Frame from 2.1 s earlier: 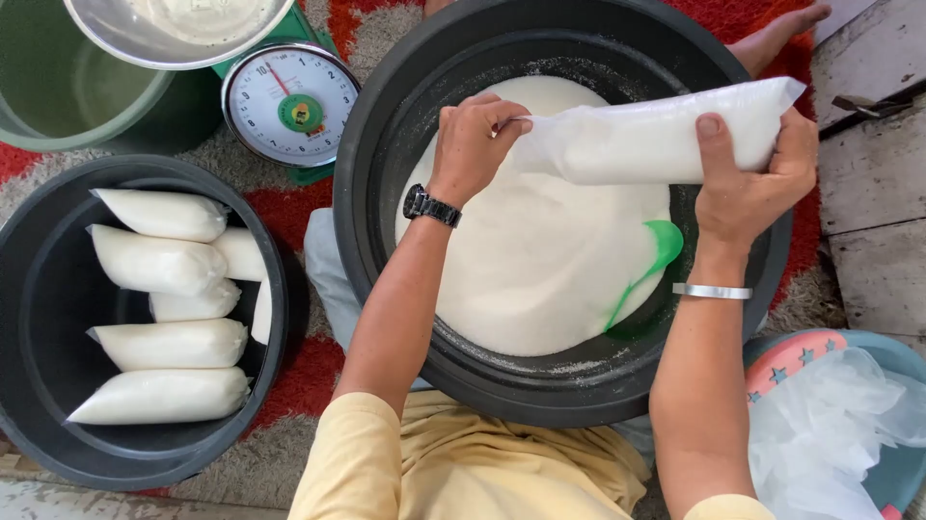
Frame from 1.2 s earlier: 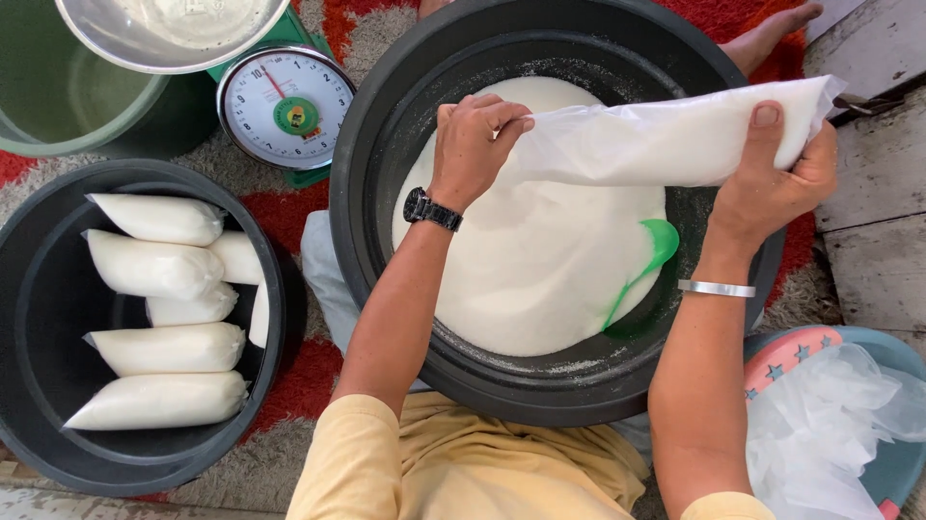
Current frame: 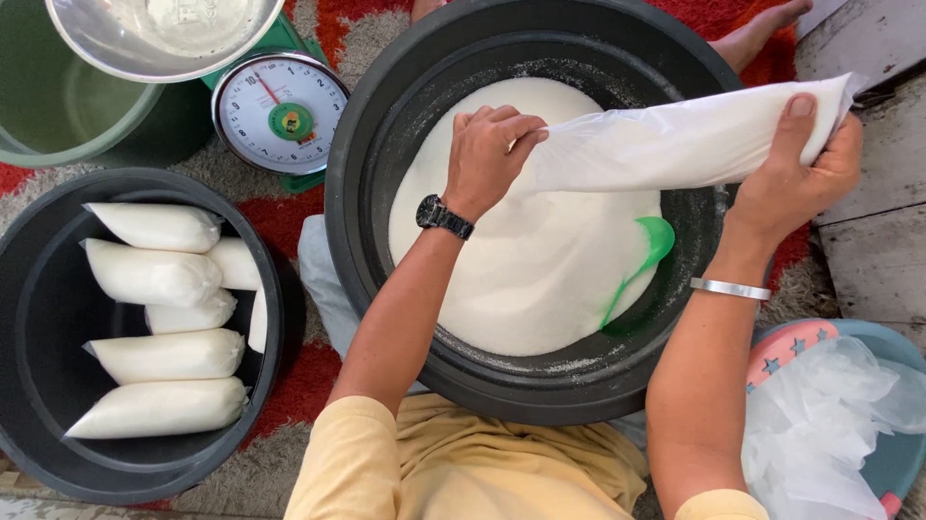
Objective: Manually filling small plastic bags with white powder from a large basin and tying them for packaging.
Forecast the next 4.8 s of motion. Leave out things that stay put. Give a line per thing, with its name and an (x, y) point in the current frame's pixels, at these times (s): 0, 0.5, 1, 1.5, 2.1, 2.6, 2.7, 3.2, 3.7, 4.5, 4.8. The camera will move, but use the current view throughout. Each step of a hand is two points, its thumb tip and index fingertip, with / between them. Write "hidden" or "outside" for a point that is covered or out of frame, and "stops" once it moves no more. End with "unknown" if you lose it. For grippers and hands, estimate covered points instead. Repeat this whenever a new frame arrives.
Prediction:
clear plastic powder bag: (683, 143) (708, 140) (712, 148) (722, 146) (708, 129) (708, 132) (710, 133) (706, 125) (711, 138) (727, 131) (729, 132)
left hand: (542, 133)/(544, 135) (563, 139)/(564, 141) (564, 139)/(565, 140) (564, 143)/(564, 144) (542, 122)/(541, 121) (544, 127)/(541, 129) (544, 128)/(539, 130) (539, 122)/(535, 119) (536, 130)/(535, 125) (543, 138)/(544, 132) (542, 141)/(544, 134)
right hand: (808, 98)/(798, 111) (824, 93)/(837, 104) (836, 94)/(856, 101) (866, 87)/(880, 82) (838, 54)/(870, 70) (833, 58)/(879, 76) (832, 62)/(877, 77) (839, 70)/(849, 98) (838, 61)/(858, 112) (887, 45)/(895, 71) (892, 41)/(895, 72)

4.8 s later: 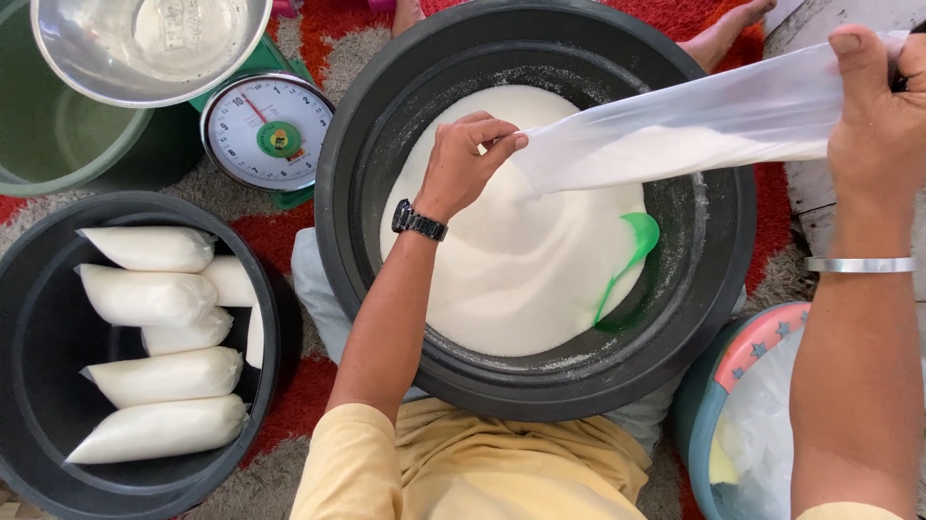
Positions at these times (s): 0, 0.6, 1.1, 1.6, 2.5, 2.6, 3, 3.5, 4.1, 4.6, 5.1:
clear plastic powder bag: (694, 124) (688, 119) (671, 115) (660, 114) (548, 56) (510, 42) (514, 49) (522, 60) (520, 54) (553, 114) (493, 122)
left hand: (519, 141)/(521, 135) (513, 143)/(510, 138) (496, 156)/(492, 155) (487, 170)/(482, 169) (470, 122)/(483, 97) (451, 113)/(454, 83) (450, 122)/(453, 92) (454, 120)/(446, 99) (449, 118)/(450, 97) (541, 149)/(559, 144) (479, 110)/(478, 92)
right hand: (837, 33)/(844, 62) (815, 25)/(834, 61) (790, 10)/(822, 67) (724, 10)/(780, 59) outside/(728, 8) (733, 30)/(672, 55) (578, 157)/(579, 169) (563, 161)/(575, 181) (574, 155)/(569, 179) (545, 132)/(556, 76) (524, 173)/(556, 137)

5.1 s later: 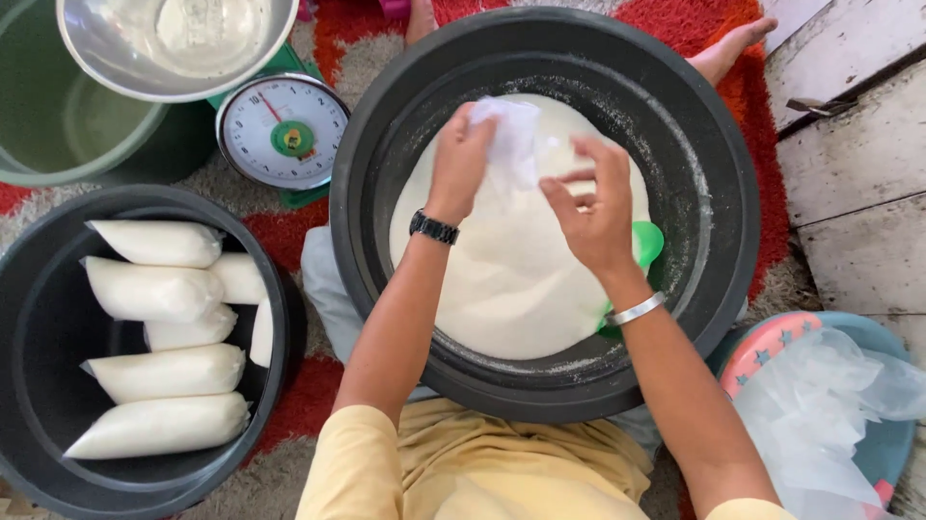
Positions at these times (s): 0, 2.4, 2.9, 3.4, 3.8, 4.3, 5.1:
clear plastic powder bag: (153, 290) hidden (383, 180) (531, 165) (532, 169) (532, 174) (530, 185)
right hand: (538, 186)/(571, 153) (768, 193)/(766, 187) (467, 259)/(469, 143) (506, 216)/(540, 136) (509, 217)/(541, 139) (534, 162)/(555, 148) (543, 159)/(546, 164)

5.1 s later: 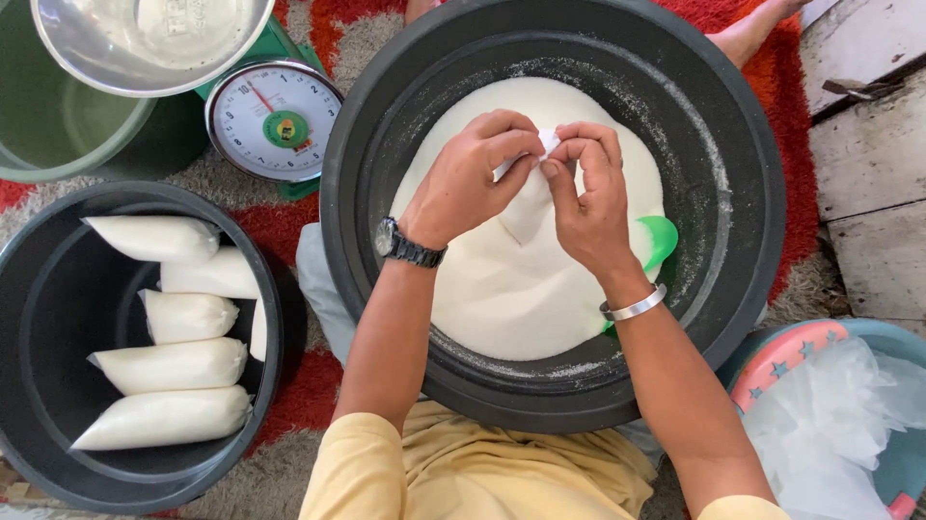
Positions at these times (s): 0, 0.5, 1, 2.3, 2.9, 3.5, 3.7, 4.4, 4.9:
left hand: (531, 155)/(544, 152) (538, 146)/(546, 144) (536, 151)/(544, 150) (538, 154)/(547, 149) (542, 163)/(549, 158) (537, 149)/(542, 149) (546, 160)/(548, 149) (532, 142)/(533, 144) (531, 184)/(538, 176)
right hand: (546, 158)/(550, 164) (546, 158)/(555, 152) (545, 163)/(553, 156) (548, 167)/(558, 153) (554, 167)/(562, 166) (559, 165)/(565, 166) (545, 161)/(557, 161) (562, 163)/(569, 163) (558, 164)/(550, 157)

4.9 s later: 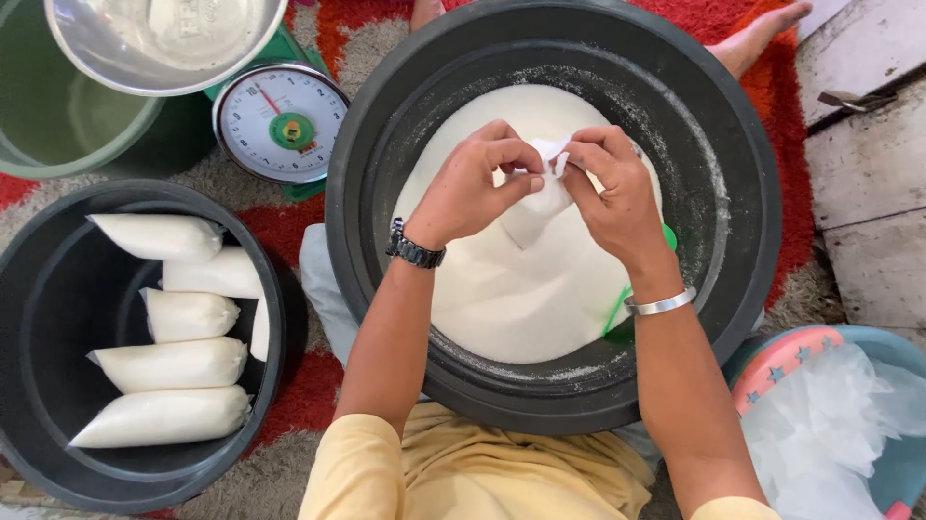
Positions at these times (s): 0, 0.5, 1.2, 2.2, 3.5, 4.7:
clear plastic powder bag: (535, 199) (535, 203) (532, 207) (535, 203) (552, 189) (543, 198)
left hand: (536, 185)/(543, 177) (539, 173)/(543, 169) (534, 180)/(539, 179) (547, 193)/(543, 176) (541, 147)/(551, 141) (558, 154)/(569, 138)
right hand: (562, 165)/(555, 158) (571, 168)/(568, 172) (560, 166)/(561, 168) (569, 166)/(562, 162) (606, 150)/(599, 145) (546, 176)/(581, 146)

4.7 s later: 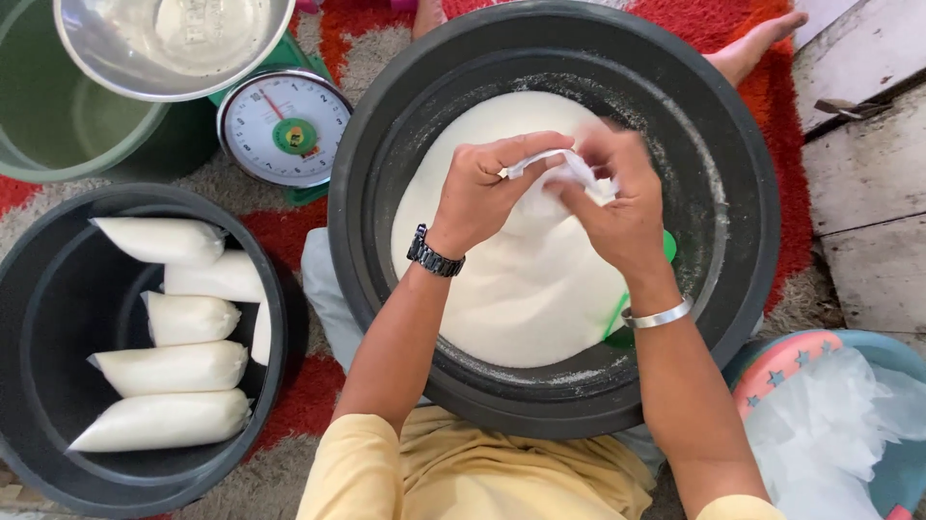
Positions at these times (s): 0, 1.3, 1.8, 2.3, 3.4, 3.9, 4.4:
clear plastic powder bag: (541, 202) (561, 172) (569, 179) (568, 153) (657, 167) (677, 164) (703, 132)
left hand: (556, 159)/(566, 143) (554, 172)/(564, 112) (577, 138)/(588, 112) (493, 99)/(495, 100) (523, 131)/(535, 119) (535, 133)/(543, 128) (534, 127)/(541, 120)
right hand: (544, 181)/(577, 151) (570, 145)/(570, 123) (631, 163)/(591, 187) (648, 148)/(621, 141) (729, 158)/(759, 149) (755, 140)/(792, 135) (777, 86)/(845, 66)

